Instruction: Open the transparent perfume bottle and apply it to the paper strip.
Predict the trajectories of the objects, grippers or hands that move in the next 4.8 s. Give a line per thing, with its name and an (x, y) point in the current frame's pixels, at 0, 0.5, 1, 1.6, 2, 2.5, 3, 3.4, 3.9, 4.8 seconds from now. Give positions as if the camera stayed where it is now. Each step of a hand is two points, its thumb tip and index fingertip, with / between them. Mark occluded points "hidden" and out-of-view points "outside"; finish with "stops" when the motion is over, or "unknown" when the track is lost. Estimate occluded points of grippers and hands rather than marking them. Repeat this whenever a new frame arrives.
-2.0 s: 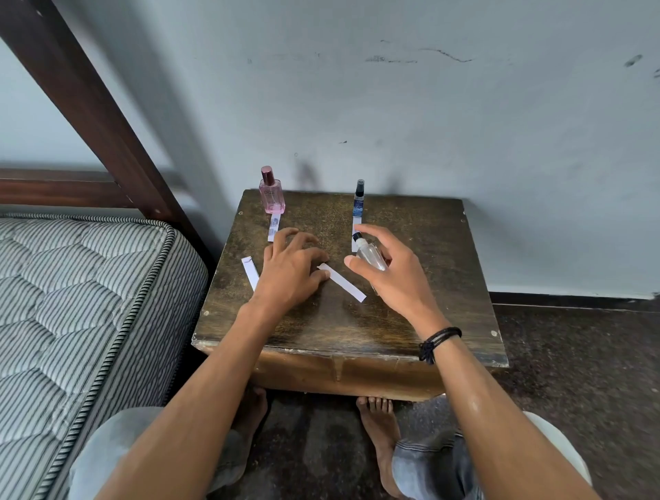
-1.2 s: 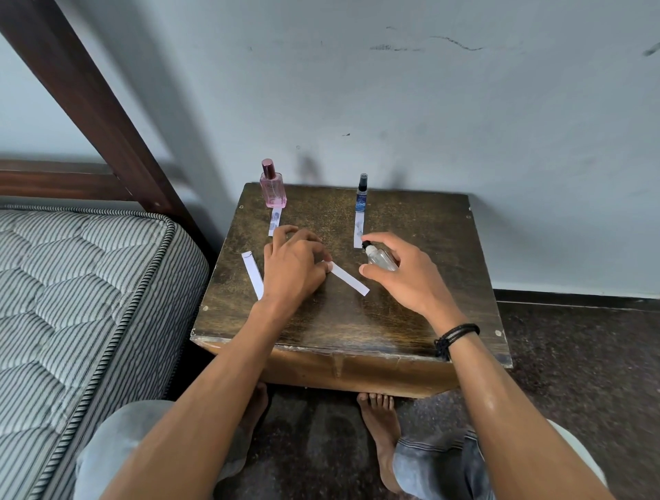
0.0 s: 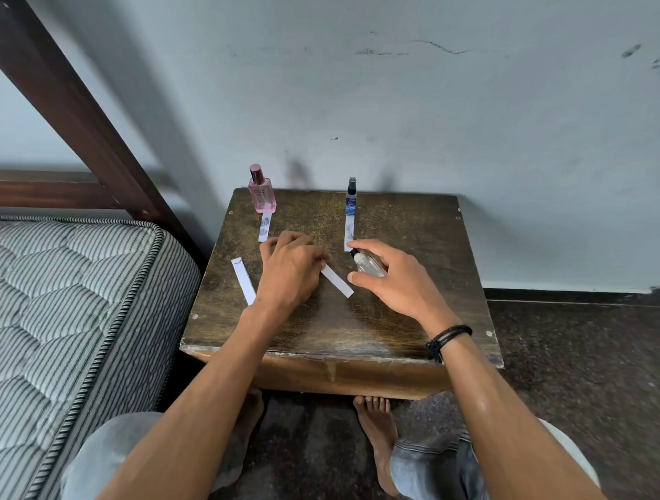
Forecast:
transparent perfume bottle: (370, 265) (371, 267) (384, 269) (399, 263) (384, 272) (384, 281) (375, 288) stops
white paper strip: (336, 279) (332, 289) (357, 282) (369, 272) (358, 276) (357, 284) (352, 282) stops
left hand: (322, 259)/(327, 256) (333, 262)/(336, 263) (348, 266)/(351, 261) (345, 261)/(356, 257) (344, 268)/(351, 267) (340, 268)/(345, 264) stops
right hand: (351, 271)/(350, 240) (349, 275)/(350, 241) (366, 278)/(363, 248) (377, 268)/(379, 244) (364, 276)/(365, 254) (365, 290)/(358, 265) (356, 294)/(351, 270) (356, 292)/(351, 272) (357, 291)/(352, 270) (363, 291)/(357, 271)

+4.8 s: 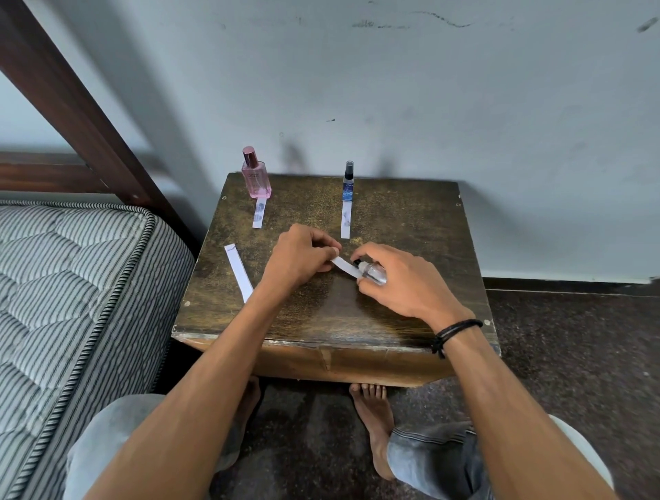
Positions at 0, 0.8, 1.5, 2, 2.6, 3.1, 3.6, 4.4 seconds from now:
transparent perfume bottle: (374, 273) (370, 276) (383, 270) (379, 278) (379, 279) (385, 274) (380, 279) (393, 269)
right hand: (360, 279)/(353, 258) (357, 283)/(353, 255) (368, 281)/(355, 251) (364, 289)/(353, 265) (362, 289)/(352, 266) (371, 283)/(361, 260) (368, 286)/(356, 265) (379, 280)/(368, 257)

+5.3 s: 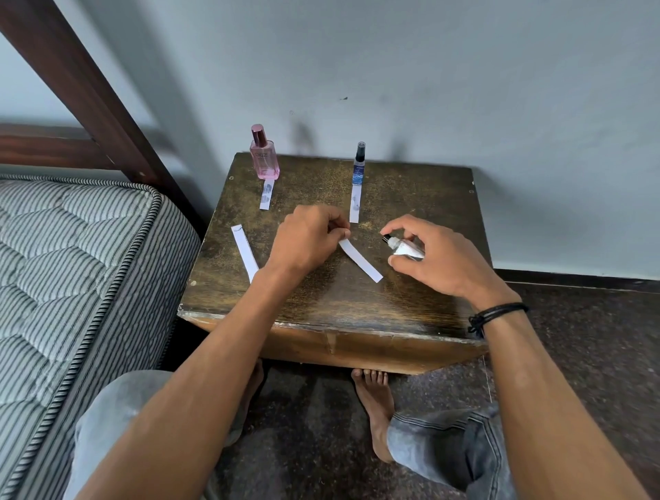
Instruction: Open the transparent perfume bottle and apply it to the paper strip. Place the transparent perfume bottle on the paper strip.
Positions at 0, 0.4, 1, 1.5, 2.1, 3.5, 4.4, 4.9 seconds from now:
transparent perfume bottle: (406, 248) (405, 249) (397, 247) (378, 245) (361, 246) (310, 244) (302, 248) (302, 243)
pink metallic bottle cap: hidden hidden (300, 222) (319, 221) (329, 231) (308, 216) (299, 219) (298, 219)
left hand: (348, 230)/(348, 228) (349, 230)/(345, 230) (313, 245)/(314, 225) (316, 228)/(319, 212) (326, 239)/(330, 223) (318, 234)/(306, 219) (318, 241)/(296, 226) (246, 163)/(239, 174)
right hand: (391, 258)/(383, 232) (390, 258)/(382, 232) (382, 255)/(375, 227) (360, 254)/(361, 231) (341, 258)/(346, 231) (302, 240)/(321, 212) (356, 229)/(348, 224) (347, 242)/(336, 239)

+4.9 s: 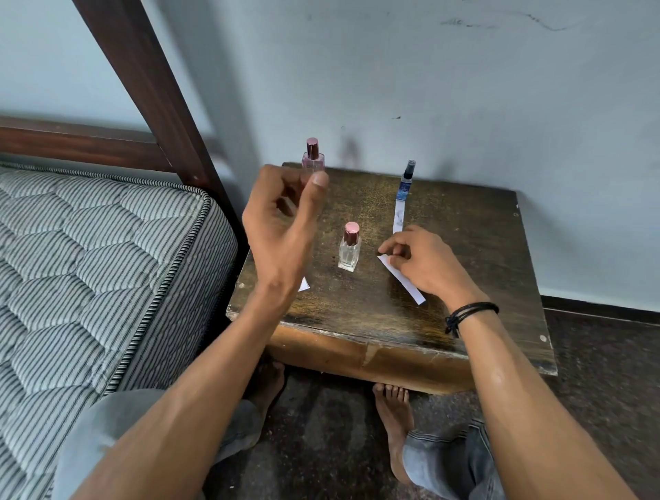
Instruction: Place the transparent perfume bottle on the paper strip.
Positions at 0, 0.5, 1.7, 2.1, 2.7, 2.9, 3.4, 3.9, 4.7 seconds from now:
white paper strip: (402, 279) (403, 279) (426, 265) (433, 264) (451, 256) (456, 256) stops
left hand: (321, 177)/(312, 187) (419, 333)/(421, 321) (411, 309)/(415, 298) (416, 310)/(420, 295) (422, 281)/(424, 271) (430, 276)/(431, 263) (445, 281)/(447, 276) (448, 284)/(446, 281) (442, 284)/(445, 279)
right hand: (390, 256)/(380, 253) (390, 256)/(386, 257) (425, 242)/(425, 231) (432, 242)/(430, 230) (451, 231)/(449, 221) (455, 231)/(453, 221) (460, 232)/(458, 221) (462, 232)/(464, 220) (463, 238)/(462, 225)

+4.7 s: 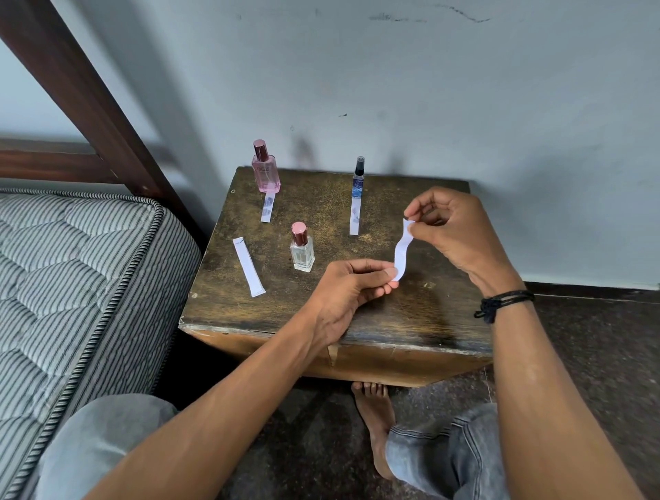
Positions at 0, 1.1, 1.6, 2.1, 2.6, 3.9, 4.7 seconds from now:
transparent perfume bottle: (302, 255) (302, 255) (302, 255) (302, 255) (302, 255) (302, 255) (361, 231)
pink metallic bottle cap: (299, 233) (299, 233) (299, 233) (299, 233) (299, 233) (299, 233) (365, 206)
white paper strip: (402, 249) (421, 257) (430, 233) (429, 222) (430, 221) (431, 227) (431, 227)
left hand: (394, 277)/(397, 273) (414, 298)/(414, 282) (441, 284)/(430, 255) (446, 271)/(431, 241) (450, 270)/(432, 239) (268, 270)/(255, 233) (343, 257)/(352, 224)
right hand: (411, 230)/(407, 217) (426, 238)/(427, 227) (434, 212)/(435, 206) (431, 206)/(430, 199) (432, 204)/(432, 196) (317, 269)/(324, 240) (363, 244)/(363, 224)

